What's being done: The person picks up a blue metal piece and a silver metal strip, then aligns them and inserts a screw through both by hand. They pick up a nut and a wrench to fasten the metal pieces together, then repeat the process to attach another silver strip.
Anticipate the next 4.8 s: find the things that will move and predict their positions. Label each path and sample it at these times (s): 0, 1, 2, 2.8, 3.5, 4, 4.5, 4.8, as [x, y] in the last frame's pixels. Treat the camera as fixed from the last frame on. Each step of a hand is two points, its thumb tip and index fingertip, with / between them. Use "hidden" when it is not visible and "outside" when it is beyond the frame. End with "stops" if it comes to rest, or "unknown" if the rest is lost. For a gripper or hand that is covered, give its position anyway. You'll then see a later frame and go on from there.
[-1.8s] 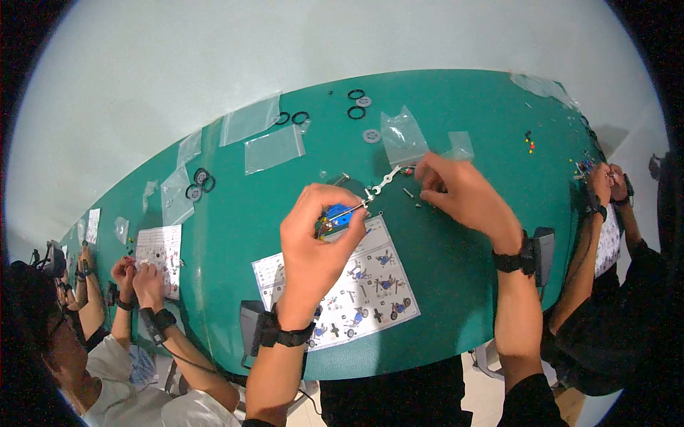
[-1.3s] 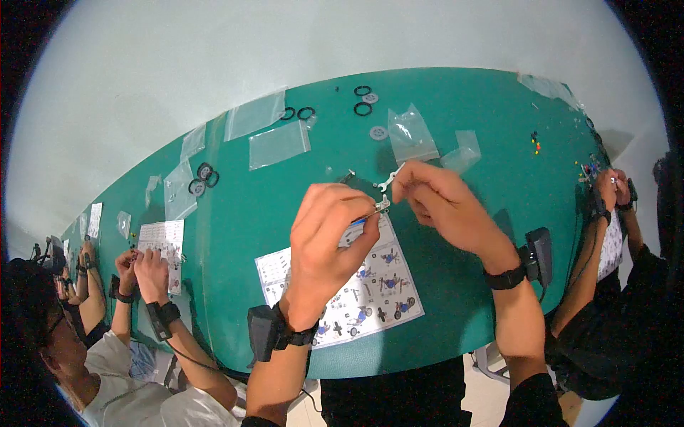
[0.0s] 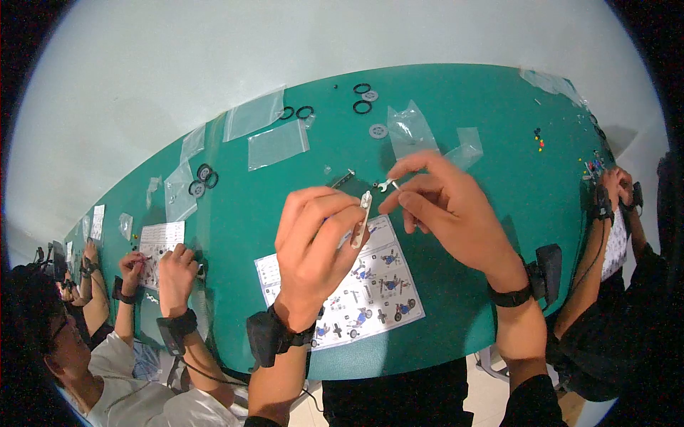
blue and silver metal model assembly: [355, 222] [337, 226] [374, 219] [378, 224] [373, 216] [362, 211] stops
silver L-shaped key tool: hidden hidden hidden hidden hidden [407, 189] [389, 181] [374, 194]
small silver screw: [395, 186] [364, 220] [391, 214] [380, 206] hidden hidden hidden hidden
left hand: [359, 225]/[360, 212] [352, 238]/[355, 243] [376, 233]/[370, 190] [377, 212]/[376, 198] [366, 203]/[370, 194] [349, 195]/[352, 186] stops
right hand: [403, 196]/[388, 189] [367, 230]/[366, 216] [384, 227]/[387, 212] [392, 206]/[391, 198] [397, 204]/[396, 193] [416, 192]/[409, 183] [407, 186]/[409, 180] [391, 204]/[397, 197]

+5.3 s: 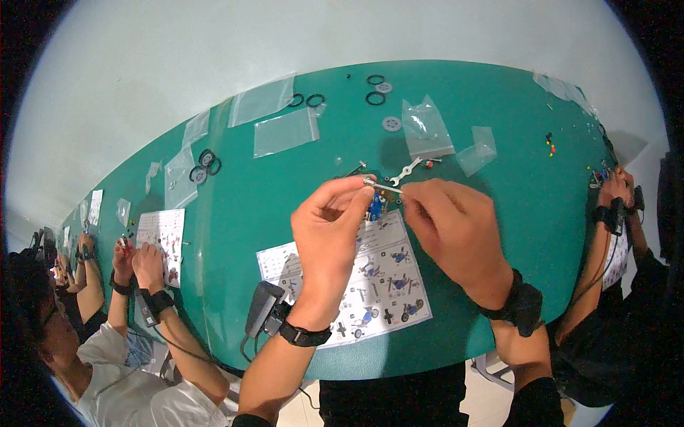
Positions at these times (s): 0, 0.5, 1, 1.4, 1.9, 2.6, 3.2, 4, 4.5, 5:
blue and silver metal model assembly: [376, 203] [376, 201] [370, 195] [361, 193] [357, 200] [385, 201] [371, 202] [377, 208] [380, 206] [374, 197]
silver L-shaped key tool: [390, 189] [391, 189] [389, 195] [403, 213] [390, 193] [409, 216] [393, 201] [398, 205] [397, 201] [408, 209]
left hand: [369, 190]/[369, 179] [366, 193]/[365, 178] [364, 195]/[363, 183] [373, 213]/[371, 204] [371, 203]/[368, 190] [385, 217]/[385, 210] [371, 203]/[369, 192] [382, 214]/[382, 202] [375, 206]/[372, 191] [379, 217]/[385, 211]
right hand: [412, 209]/[416, 197] [407, 204]/[414, 196] [401, 207]/[409, 209] [424, 198]/[421, 221] [402, 207]/[403, 201] [419, 199]/[410, 232] [400, 216]/[400, 202] [403, 202]/[399, 226] [399, 216]/[420, 210] [415, 195]/[442, 229]

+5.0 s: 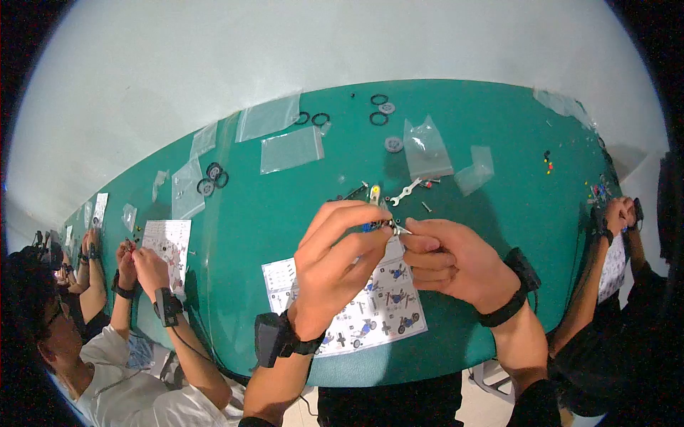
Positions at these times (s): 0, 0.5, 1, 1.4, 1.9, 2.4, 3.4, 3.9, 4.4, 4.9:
blue and silver metal model assembly: [374, 219] [388, 212] [386, 235] [385, 259] [375, 263] [372, 260] [371, 248] [369, 232] [385, 234] [381, 248]
silver L-shaped key tool: [405, 231] [400, 228] [404, 229] [404, 234] [394, 242] [387, 240] [384, 249] [397, 240] [400, 239] [406, 234]
left hand: [379, 237]/[384, 233] [379, 237]/[380, 221] [389, 246]/[389, 222] [387, 251]/[383, 236] [376, 244]/[390, 249] [366, 238]/[379, 245] [362, 241]/[358, 232] [373, 238]/[374, 222] [382, 248]/[381, 230] [381, 245]/[372, 237]
right hand: [412, 218]/[436, 249] [408, 231]/[413, 239] [408, 230]/[415, 236] [405, 238]/[412, 245] [402, 246]/[409, 242] [394, 240]/[403, 246] [391, 235]/[397, 275] [401, 227]/[410, 265] [403, 234]/[410, 248] [400, 242]/[405, 237]

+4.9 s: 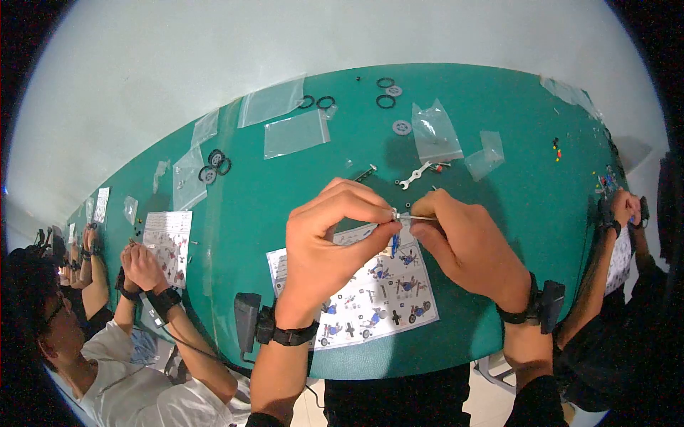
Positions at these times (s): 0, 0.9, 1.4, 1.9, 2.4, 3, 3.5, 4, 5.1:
blue and silver metal model assembly: [394, 233] [403, 225] [388, 232] [390, 231] [387, 229] [385, 230] [381, 225] [382, 227] [391, 219]
silver L-shaped key tool: [420, 218] [426, 233] [409, 212] [407, 214] [415, 210] [411, 211] [405, 206] [405, 209] [416, 204]
left hand: [394, 230]/[385, 220] [403, 241]/[406, 232] [386, 217]/[382, 208] [385, 222]/[382, 216] [384, 220]/[378, 214] [384, 222]/[379, 218] [379, 219]/[375, 212] [380, 219]/[377, 214] [391, 217]/[388, 198]
right hand: [414, 226]/[419, 220] [428, 224]/[433, 246] [425, 222]/[417, 201] [428, 227]/[418, 218] [418, 213]/[417, 211] [427, 207]/[431, 226] [418, 202]/[418, 220] [421, 212]/[419, 223] [437, 191]/[435, 224]

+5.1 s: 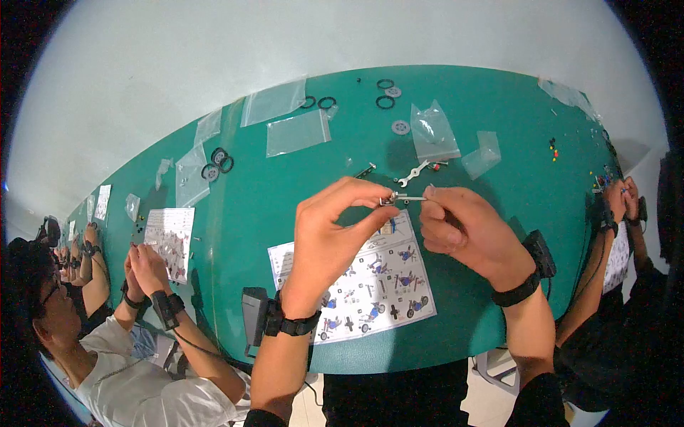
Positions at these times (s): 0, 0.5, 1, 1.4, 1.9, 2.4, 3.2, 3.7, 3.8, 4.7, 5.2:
blue and silver metal model assembly: [389, 213] [383, 213] [387, 215] [380, 216] [383, 224] [383, 215] [357, 200] [383, 218] [385, 218] [384, 187] [382, 187]
silver L-shaped key tool: [414, 199] [402, 195] [409, 201] [414, 203] [420, 210] [417, 211] [444, 200] hidden hidden hidden hidden
left hand: [389, 212]/[387, 193] [383, 206]/[379, 192] [389, 211]/[386, 198] [393, 214]/[391, 202] [400, 221]/[401, 208] [392, 223]/[397, 209] [343, 171]/[351, 168] [385, 197]/[386, 184] [387, 199]/[386, 181] [380, 196]/[376, 169] [379, 193]/[379, 175]
right hand: [434, 187]/[432, 218] [416, 217]/[419, 193] [423, 216]/[426, 207] [430, 199]/[420, 216] [429, 195]/[430, 231] [419, 192]/[431, 228] [445, 190]/[453, 185] [395, 225]/[402, 217] [396, 221]/[401, 216] [405, 203]/[409, 205] [413, 199]/[411, 199]

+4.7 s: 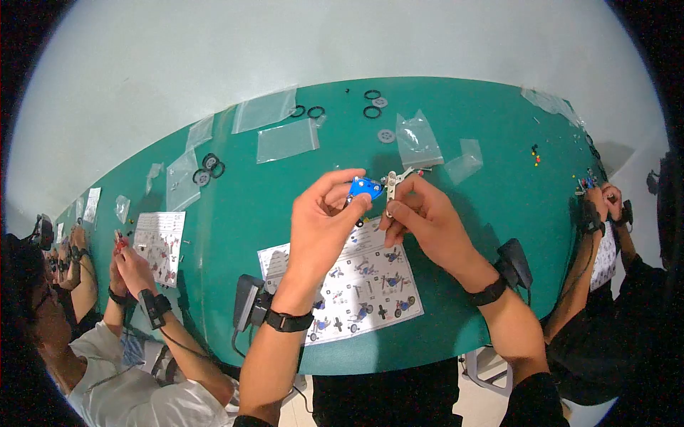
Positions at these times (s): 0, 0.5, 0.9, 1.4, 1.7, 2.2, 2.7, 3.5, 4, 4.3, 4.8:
blue and silver metal model assembly: [371, 190] [368, 190] [380, 199] [386, 198] [385, 192] [388, 199] [397, 198] [396, 210] [405, 203] [402, 205] [409, 204]
left hand: [367, 198]/[363, 173] [366, 196]/[366, 179] [381, 210]/[378, 189] [390, 212]/[386, 186] [393, 207]/[389, 183] [390, 214]/[385, 180] [386, 210]/[384, 185] [382, 217]/[373, 201] [388, 214]/[382, 202] [385, 209]/[382, 203] [390, 216]/[389, 191]
right hand: [390, 205]/[395, 207] [398, 200]/[396, 201] [410, 195]/[405, 198] [395, 213]/[385, 229] [404, 208]/[413, 203] [401, 214]/[408, 190] [407, 212]/[412, 187] [401, 226]/[405, 210] [412, 212]/[415, 196] [406, 217]/[402, 188] [408, 218]/[408, 193]

